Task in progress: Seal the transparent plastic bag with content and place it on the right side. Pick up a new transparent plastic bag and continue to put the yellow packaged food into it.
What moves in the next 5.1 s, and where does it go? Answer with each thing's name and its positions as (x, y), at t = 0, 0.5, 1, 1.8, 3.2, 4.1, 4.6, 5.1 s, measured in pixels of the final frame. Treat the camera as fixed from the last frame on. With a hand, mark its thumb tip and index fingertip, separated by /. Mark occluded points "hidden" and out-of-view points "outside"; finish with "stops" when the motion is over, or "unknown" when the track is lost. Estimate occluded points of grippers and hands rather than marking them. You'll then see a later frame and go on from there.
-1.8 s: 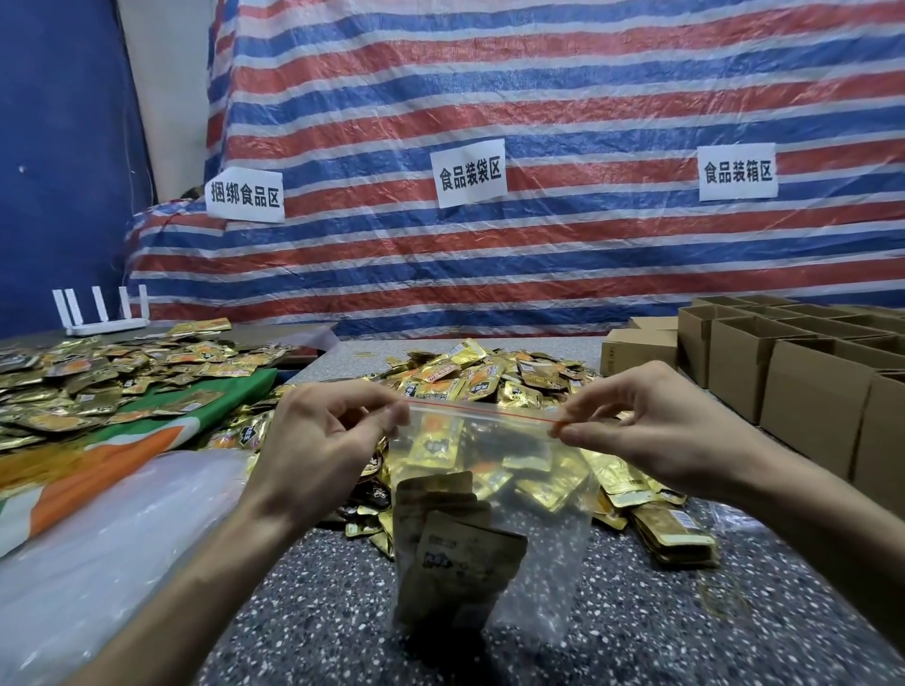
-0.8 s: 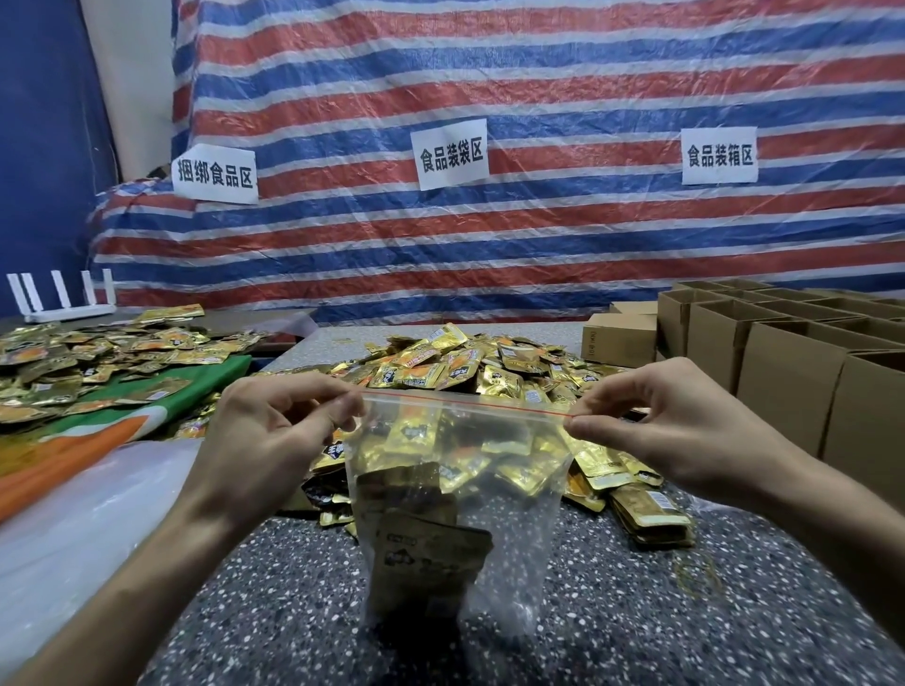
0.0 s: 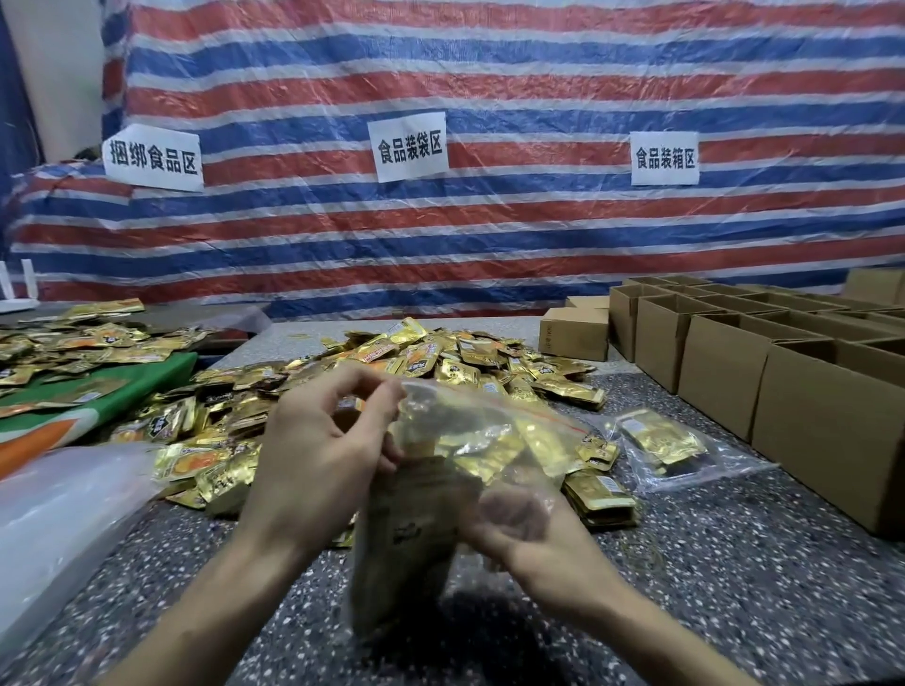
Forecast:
clear zip bag with snack packets: (452, 502) (651, 355) (622, 449) stops
clear zip bag: hidden hidden hidden hidden (400, 484) (394, 490) (408, 491) (447, 438)
left hand: (395, 386)/(408, 406) (480, 434)/(486, 414) (476, 461)/(485, 455) (86, 532)/(61, 541) (354, 477)/(397, 491) (356, 458)/(339, 471) (308, 428)/(317, 431) (352, 417)/(356, 437)
right hand: (457, 529)/(461, 534) (643, 388)/(640, 373) (538, 417)/(530, 422) (418, 463)/(418, 487) (433, 455)/(420, 454) (371, 444)/(383, 477) (454, 440)/(406, 444) (483, 469)/(466, 471)

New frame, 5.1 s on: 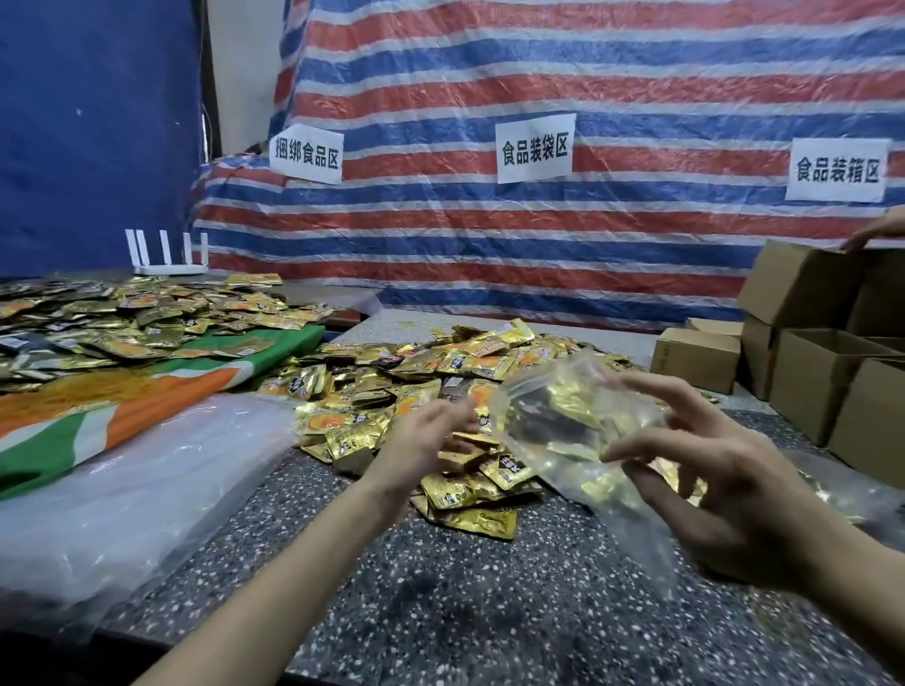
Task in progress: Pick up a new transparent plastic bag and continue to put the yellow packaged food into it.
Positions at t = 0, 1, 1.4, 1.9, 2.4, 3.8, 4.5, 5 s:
clear zip bag: (587, 446) (583, 492) (580, 540) (589, 515) (592, 472) (576, 493) (587, 479) (569, 495)
bundle of gold snack packets: (464, 488) (448, 308) (501, 325) (563, 409) (595, 517) (586, 523) (618, 530) (574, 548)
bundle of gold and orange snack packets: (484, 403) (484, 403) (484, 403) (484, 403) (484, 403) (573, 397) (567, 509) (550, 523)
left hand: (489, 408)/(483, 427) (414, 340)/(421, 348) (538, 393)/(527, 377) (585, 412)/(554, 426) (488, 442)/(511, 422) (576, 355)/(553, 366) (528, 407)/(512, 415) (512, 372)/(505, 384)
right hand: (621, 483)/(606, 481) (605, 461)/(591, 477) (569, 439)/(558, 404) (613, 377)/(607, 333) (657, 375)/(653, 356) (616, 393)/(611, 347) (632, 415)/(660, 425) (639, 425)/(652, 423)

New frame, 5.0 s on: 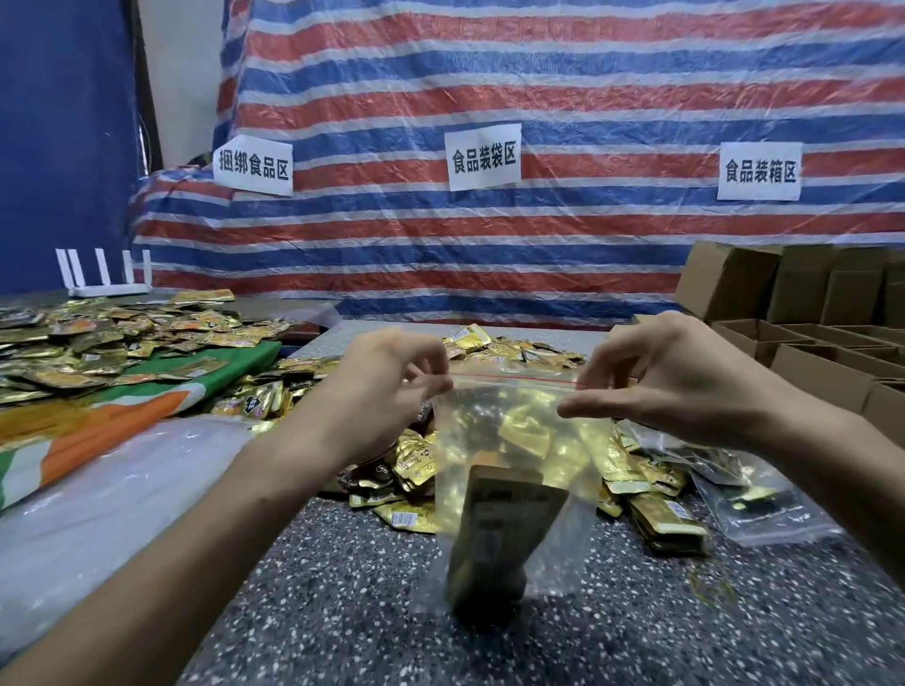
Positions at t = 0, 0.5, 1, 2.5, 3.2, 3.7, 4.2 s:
clear zip bag: (509, 488) (477, 492) (476, 493) (446, 505) (480, 497) (490, 493) (398, 467)
bundle of gold snack packets: (512, 537) (466, 554) (466, 545) (460, 562) (465, 550) (461, 551) (391, 525)
bundle of gold and orange snack packets: (492, 516) (463, 524) (460, 515) (451, 532) (458, 526) (457, 522) (382, 498)
left hand: (453, 375)/(447, 387) (407, 396)/(423, 356) (395, 414)/(402, 385) (405, 402)/(396, 415) (410, 386)/(398, 402) (403, 387)/(399, 401) (298, 375)/(296, 389)
right hand: (564, 416)/(581, 414) (569, 416)/(563, 401) (573, 416)/(555, 393) (423, 405)/(425, 419) (519, 419)/(532, 431) (577, 438)/(586, 448) (692, 457)/(692, 459)

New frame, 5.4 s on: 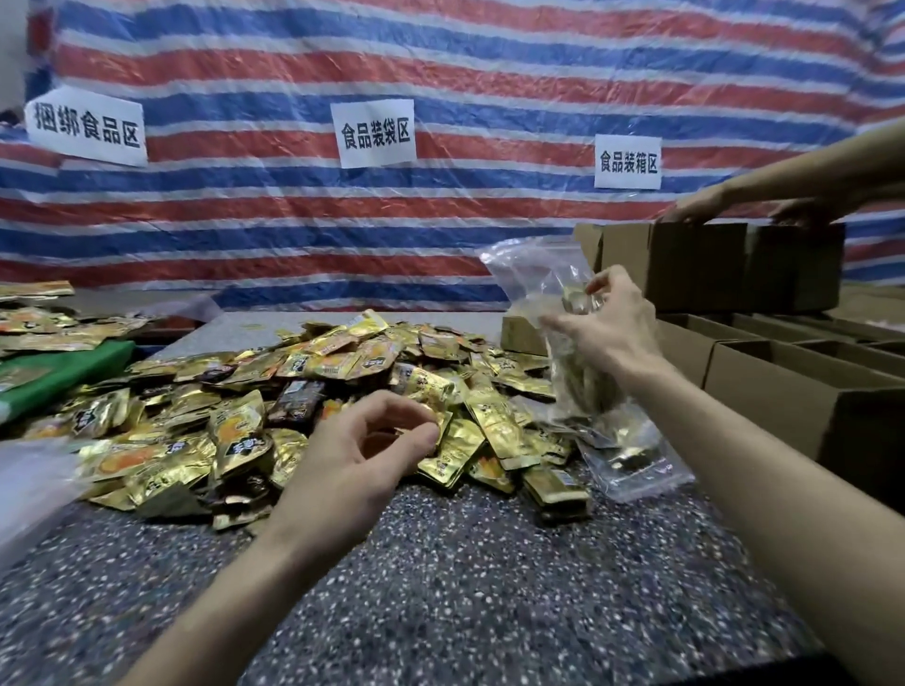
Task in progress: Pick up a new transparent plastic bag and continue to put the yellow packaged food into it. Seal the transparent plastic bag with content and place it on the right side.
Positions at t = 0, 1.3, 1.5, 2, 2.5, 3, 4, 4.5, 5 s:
clear zip bag: (563, 322) (576, 409) stops
clear zip bag: hidden hidden hidden outside (357, 438) (364, 472) (296, 472) (328, 412) (311, 401)
bundle of gold snack packets: (431, 389) (431, 389) (431, 389) (431, 389) (431, 389) (431, 389) (431, 389) (431, 389) (423, 406)
left hand: (434, 433)/(441, 425) outside outside outside (358, 472)/(362, 473) (334, 482)/(366, 492) (265, 393)/(267, 440) (346, 356)/(349, 371) (365, 339)/(351, 323)
right hand: (533, 310)/(583, 292) (363, 479)/(369, 472) (364, 480)/(371, 475) (360, 470)/(371, 462) (412, 413)/(396, 442) (354, 480)/(375, 489) (359, 427)/(362, 441) (368, 383)/(367, 397) (413, 400)/(429, 355)

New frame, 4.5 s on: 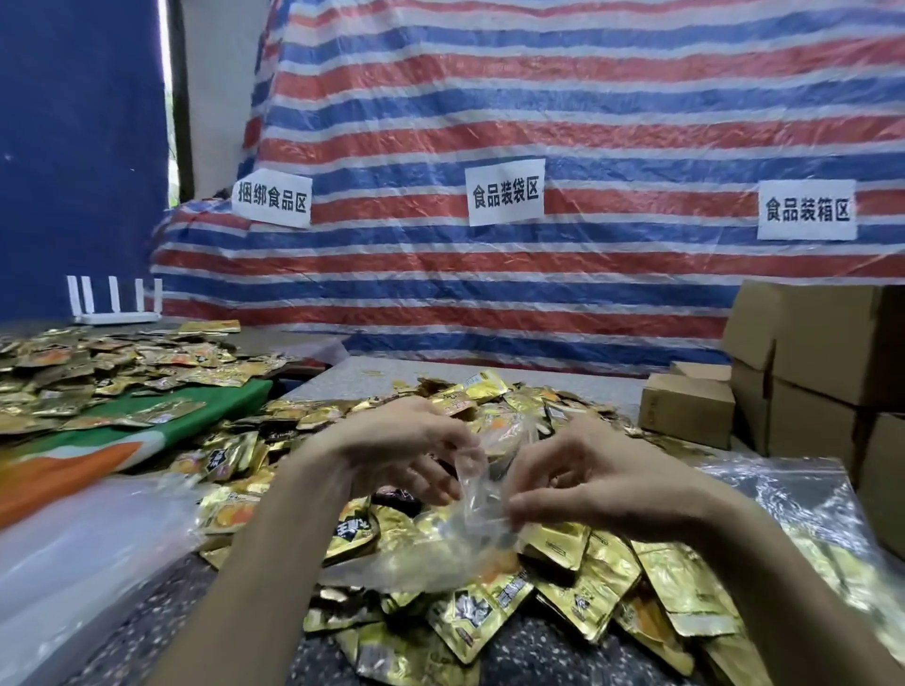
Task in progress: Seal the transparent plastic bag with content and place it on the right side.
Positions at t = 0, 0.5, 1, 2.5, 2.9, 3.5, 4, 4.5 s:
clear zip bag: (452, 523) (432, 500) (439, 550) (502, 541) (536, 538) (530, 503) (522, 505) (494, 522)
bundle of gold snack packets: (559, 542) (559, 511) (579, 413) (523, 472) (548, 451) (537, 485) (519, 533) (481, 578)
left hand: (476, 448)/(476, 464) (502, 431)/(483, 404) (504, 474)/(492, 464) (466, 408)/(488, 392) (508, 426)/(486, 449) (481, 421)/(483, 433) (483, 402)/(485, 413) (470, 399)/(483, 423)
right hand: (510, 503)/(504, 516) (547, 506)/(566, 444) (576, 423)/(608, 369) (551, 536)/(533, 476) (564, 488)/(548, 457) (582, 497)/(551, 441) (520, 448)/(552, 456) (548, 396)/(549, 445)

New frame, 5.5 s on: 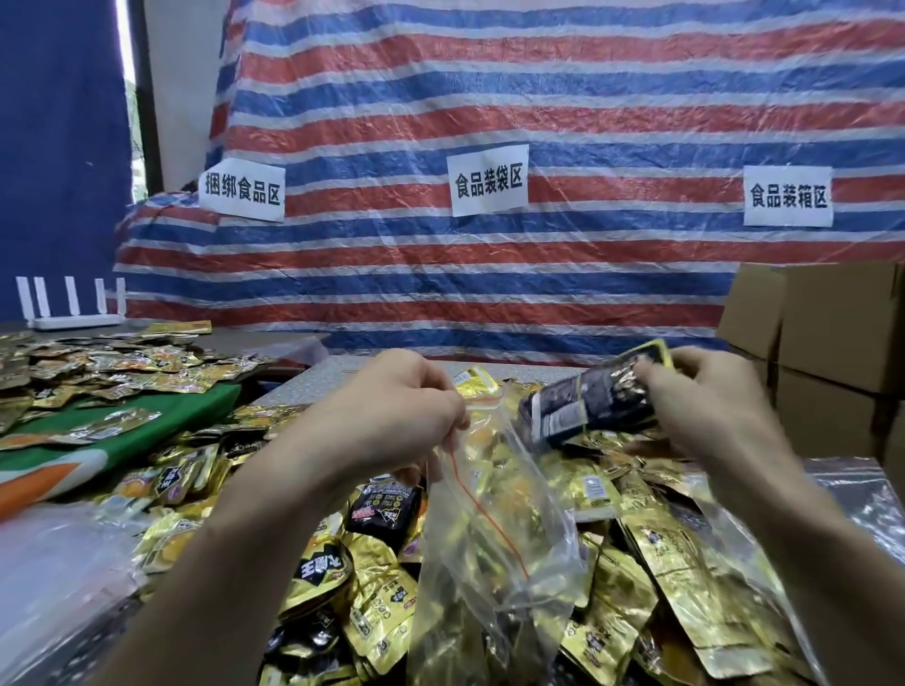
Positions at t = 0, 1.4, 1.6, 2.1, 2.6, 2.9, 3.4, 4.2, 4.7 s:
clear zip bag: (492, 552) (543, 529) (549, 539) (540, 536) (506, 542) (546, 552) (545, 550) (570, 552) (558, 573)
bundle of gold snack packets: (474, 629) (529, 588) (528, 593) (518, 607) (476, 593) (521, 603) (511, 601) (530, 601) (529, 605)
bundle of black snack packets: (594, 396) (569, 587) (572, 599) (549, 621) (519, 623) (529, 640) (514, 638) (530, 640) (528, 650)
left hand: (451, 405)/(469, 429) (446, 410)/(497, 413) (500, 451)/(501, 415) (459, 422)/(487, 419) (508, 501)/(491, 500) (448, 462)/(443, 462) (438, 446)/(459, 392) (499, 447)/(486, 446) (501, 454)/(484, 451)
right hand: (634, 366)/(626, 373) (569, 471)/(540, 451) (597, 458)/(549, 449) (634, 483)/(564, 483) (541, 475)/(557, 480) (584, 483)/(588, 458) (697, 463)/(650, 450) (590, 445)/(537, 354) (494, 444)/(494, 451)

